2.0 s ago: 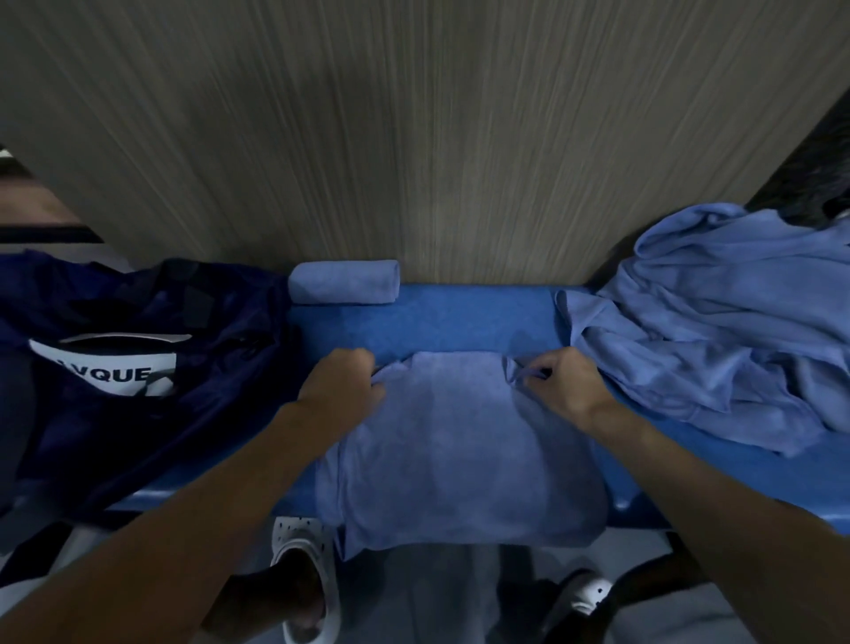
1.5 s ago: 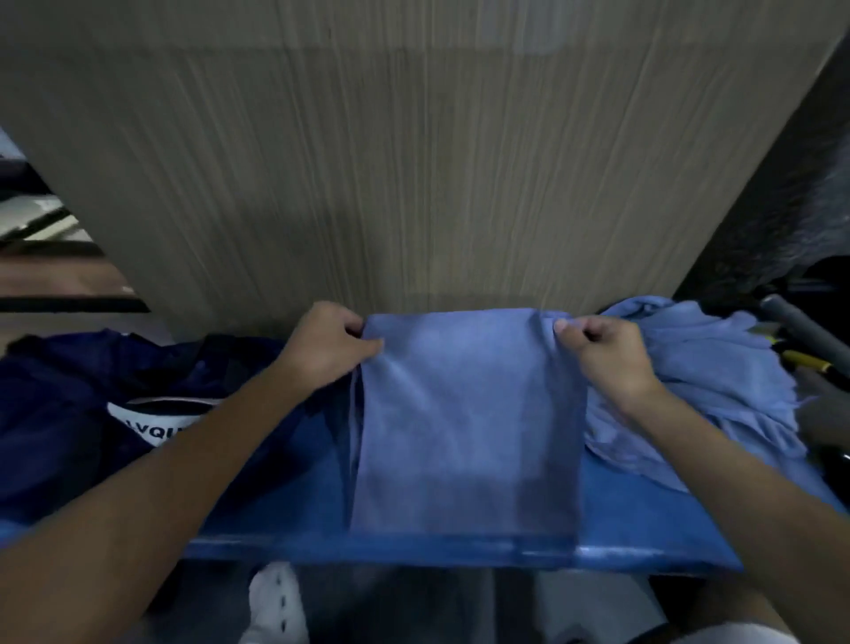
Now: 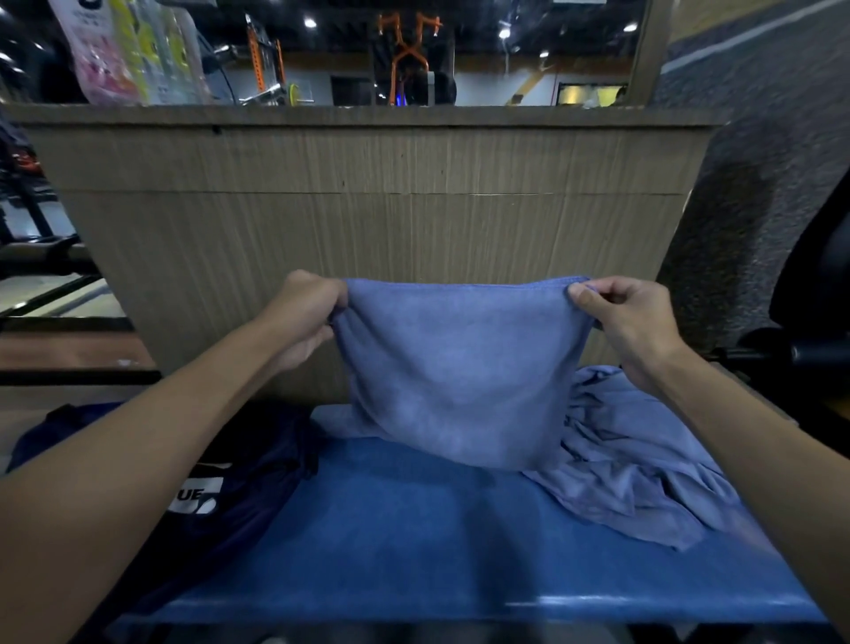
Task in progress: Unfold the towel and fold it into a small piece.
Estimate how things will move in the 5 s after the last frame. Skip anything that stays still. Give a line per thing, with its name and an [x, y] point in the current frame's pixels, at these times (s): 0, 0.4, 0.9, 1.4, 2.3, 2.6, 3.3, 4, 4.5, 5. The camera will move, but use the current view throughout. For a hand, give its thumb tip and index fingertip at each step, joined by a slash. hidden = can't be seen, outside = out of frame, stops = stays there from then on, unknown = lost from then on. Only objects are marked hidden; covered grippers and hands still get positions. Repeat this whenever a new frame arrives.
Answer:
blue microfiber towel: [462, 369] [476, 391] [468, 361] [489, 389] [473, 389] [474, 374] [454, 528] [449, 541] [451, 534] [454, 533]
left hand: [339, 310]/[348, 301] [368, 291]/[372, 298] [343, 314]/[366, 297] [370, 296]/[379, 306] [342, 305]/[359, 310] [371, 305]/[375, 307] [356, 501]/[358, 505] [366, 490]/[366, 493] [371, 484]/[371, 490] [415, 510]/[424, 494]
right hand: [568, 285]/[573, 296] [583, 280]/[581, 288] [577, 291]/[580, 288] [592, 285]/[595, 287] [589, 290]/[589, 298] [586, 291]/[579, 289] [553, 505]/[550, 512] [531, 491]/[528, 486] [532, 486]/[526, 486] [492, 510]/[493, 489]

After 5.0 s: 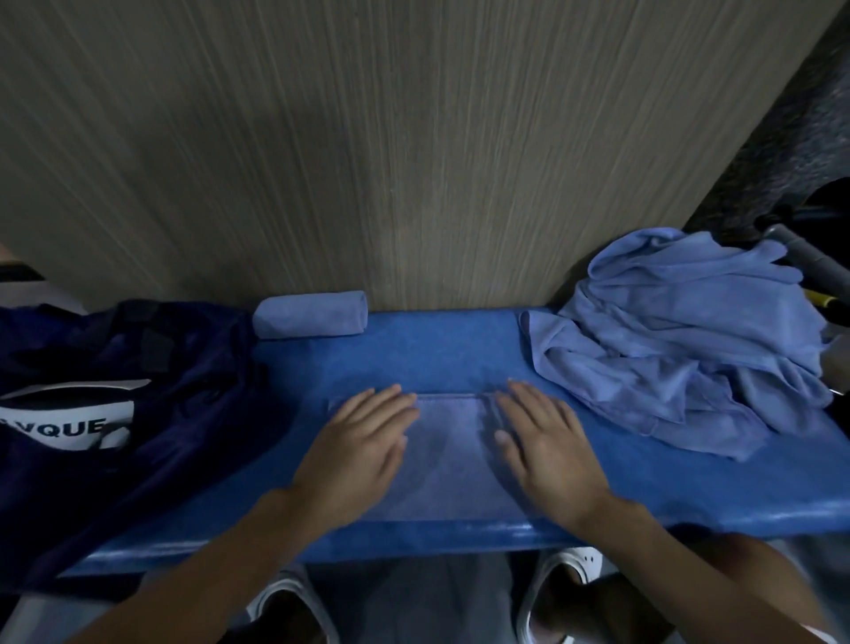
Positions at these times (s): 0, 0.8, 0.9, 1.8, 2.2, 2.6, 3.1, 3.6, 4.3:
blue microfiber towel: [452, 457] [446, 450] [446, 445] [451, 441] [450, 436] [454, 444] [459, 443] [465, 462] [462, 460]
left hand: [399, 433]/[411, 410] [404, 438]/[387, 408] [409, 431]/[397, 395] [405, 372]/[378, 363] [396, 365]/[387, 340] [391, 360]/[400, 356] [403, 371]/[413, 362] [402, 402]/[416, 393] [415, 400]/[411, 392]
right hand: [502, 427]/[502, 398] [463, 441]/[464, 405] [459, 441]/[460, 411] [447, 373]/[457, 361] [461, 370]/[455, 355] [451, 357]/[459, 356] [471, 361]/[467, 353] [488, 401]/[479, 395] [476, 384]/[487, 393]

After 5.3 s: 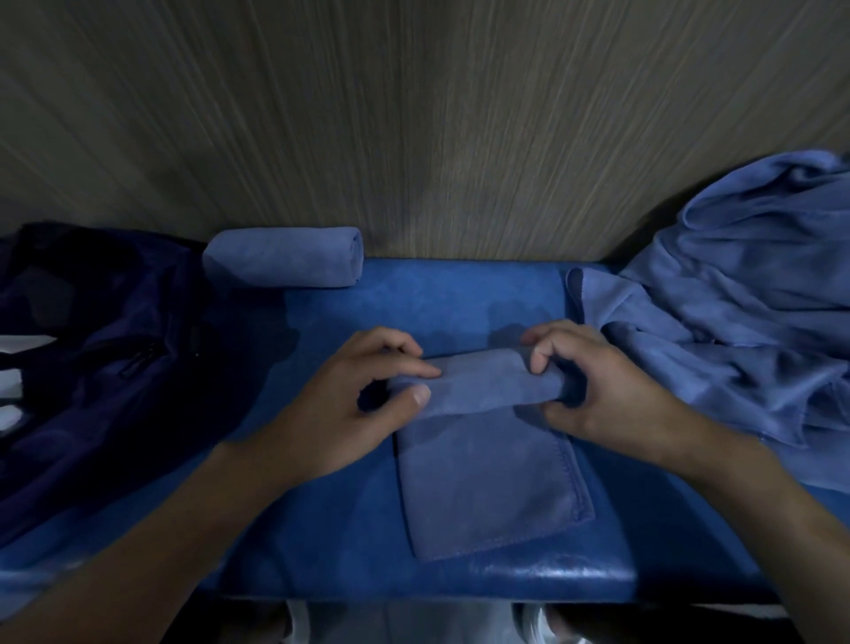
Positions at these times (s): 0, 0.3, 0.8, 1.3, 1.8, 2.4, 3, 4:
blue microfiber towel: [485, 445] [484, 446] [473, 400] [478, 427] [454, 402] [421, 270] [414, 260] [427, 261]
left hand: [425, 390]/[436, 373] [426, 403]/[434, 357] [420, 385]/[403, 351] [443, 434]/[433, 405] [424, 424]/[428, 361] [338, 292]/[325, 245] [338, 307]/[346, 262] [798, 233]/[791, 196]
right hand: [534, 410]/[533, 377] [517, 378]/[535, 371] [514, 374]/[523, 335] [513, 428]/[526, 395] [478, 438]/[463, 354] [434, 285]/[453, 241] [455, 288]/[437, 248] outside

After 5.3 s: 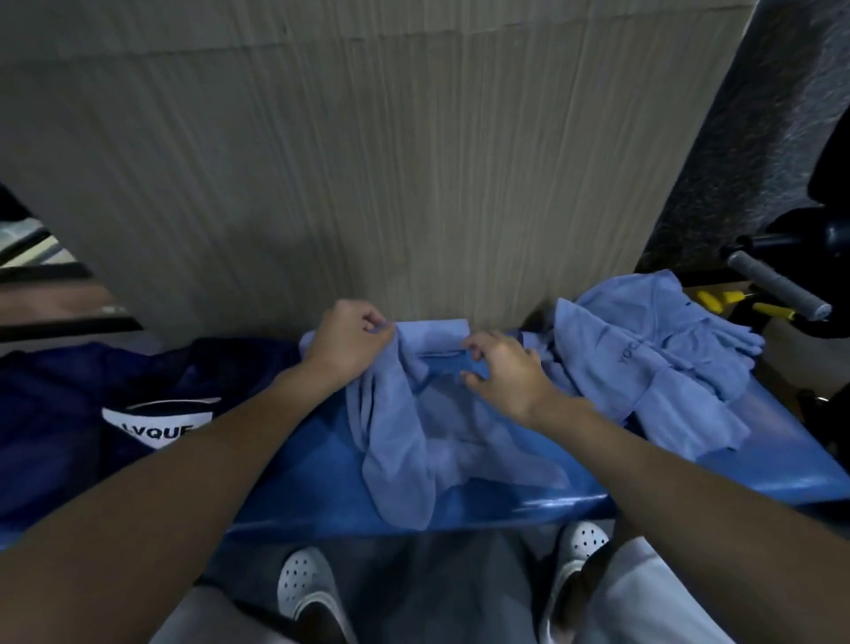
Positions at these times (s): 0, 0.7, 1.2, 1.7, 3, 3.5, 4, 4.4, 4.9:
blue microfiber towel: [418, 432] [424, 435] [426, 423] [438, 421] [426, 363] [405, 373] [411, 400] [425, 376] [431, 289]
left hand: [384, 325]/[385, 337] [366, 406]/[338, 422] [359, 377]/[348, 398] [367, 437]/[346, 447] [297, 283]/[301, 305] [283, 240]/[283, 281] [302, 329]/[319, 314] [305, 299]/[312, 296] [288, 212]/[291, 207]
right hand: [461, 370]/[464, 352] [427, 475]/[426, 477] [437, 465]/[450, 463] [434, 461]/[451, 466] [529, 273]/[527, 293] [535, 282]/[520, 277] [535, 334]/[515, 302] [549, 272]/[542, 272] [568, 199]/[575, 214]

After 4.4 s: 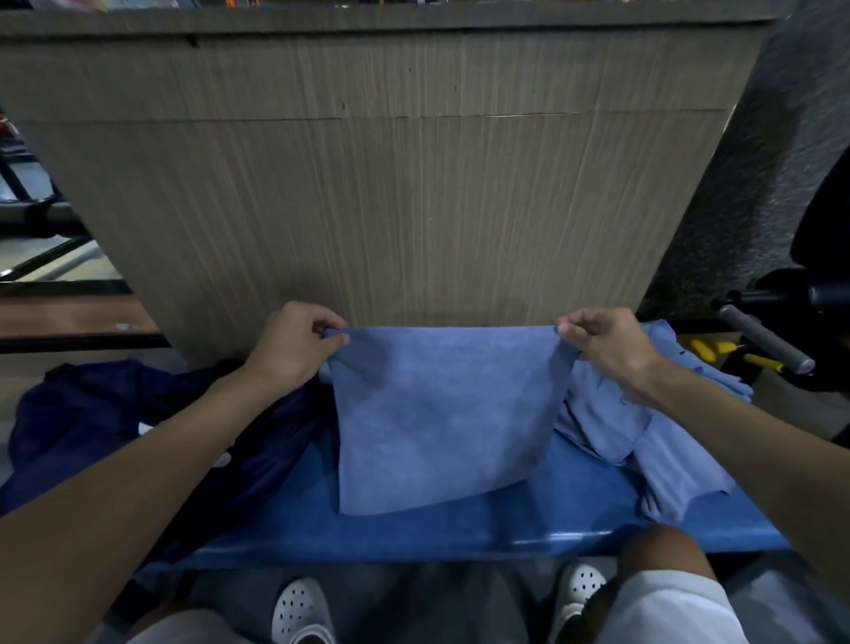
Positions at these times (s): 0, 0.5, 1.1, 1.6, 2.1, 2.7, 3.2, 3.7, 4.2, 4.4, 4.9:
blue microfiber towel: [445, 412] [455, 334] [453, 503] [452, 504] [450, 498] [451, 498] [455, 486] [480, 458] [481, 461] [484, 470] [488, 477]
left hand: [342, 336]/[349, 334] [337, 262]/[341, 259] [361, 510]/[357, 515] [389, 456]/[376, 460] [385, 459]/[374, 454] [386, 448]/[375, 447] [379, 428]/[368, 430] [379, 376]/[367, 379] [388, 371]/[374, 377] [387, 379]/[376, 383] [380, 388]/[360, 394]
right hand: [559, 325]/[553, 324] [576, 264]/[582, 278] [560, 510]/[558, 524] [517, 464]/[511, 461] [503, 450]/[517, 452] [508, 453]/[518, 455] [526, 429]/[531, 431] [584, 390]/[592, 394] [597, 408]/[607, 418] [605, 415]/[625, 437] [615, 420]/[610, 425]

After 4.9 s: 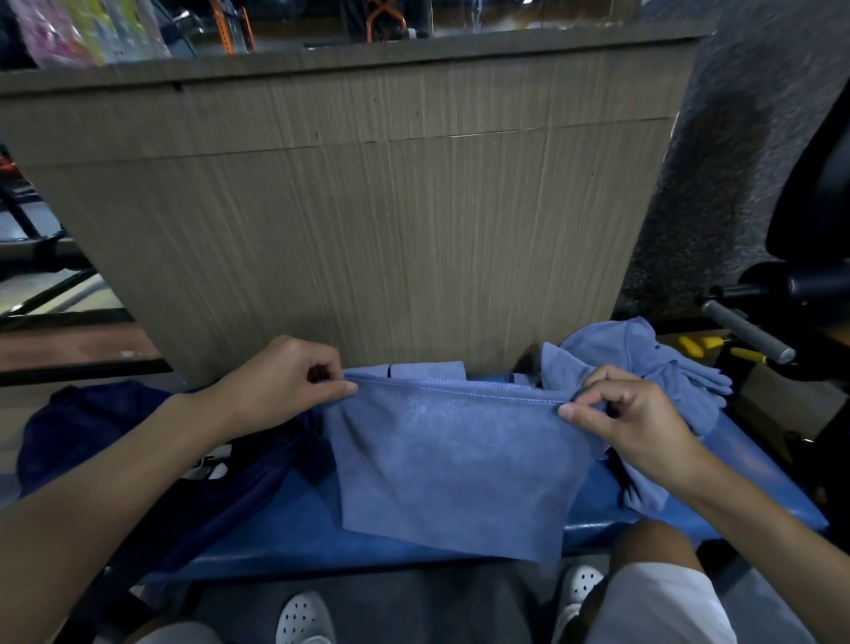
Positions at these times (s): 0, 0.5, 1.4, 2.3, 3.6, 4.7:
blue microfiber towel: [454, 465] [461, 450] [458, 418] [459, 409] [448, 356] [436, 486]
left hand: [355, 389]/[336, 395] [366, 374]/[343, 387] [343, 342]/[335, 340] [333, 336]/[338, 327] [328, 295]/[333, 289] [340, 460]/[336, 455]
right hand: [566, 404]/[568, 411] [567, 378]/[579, 391] [585, 350]/[590, 356] [592, 324]/[587, 332] [570, 277]/[563, 283] [521, 443]/[524, 449]

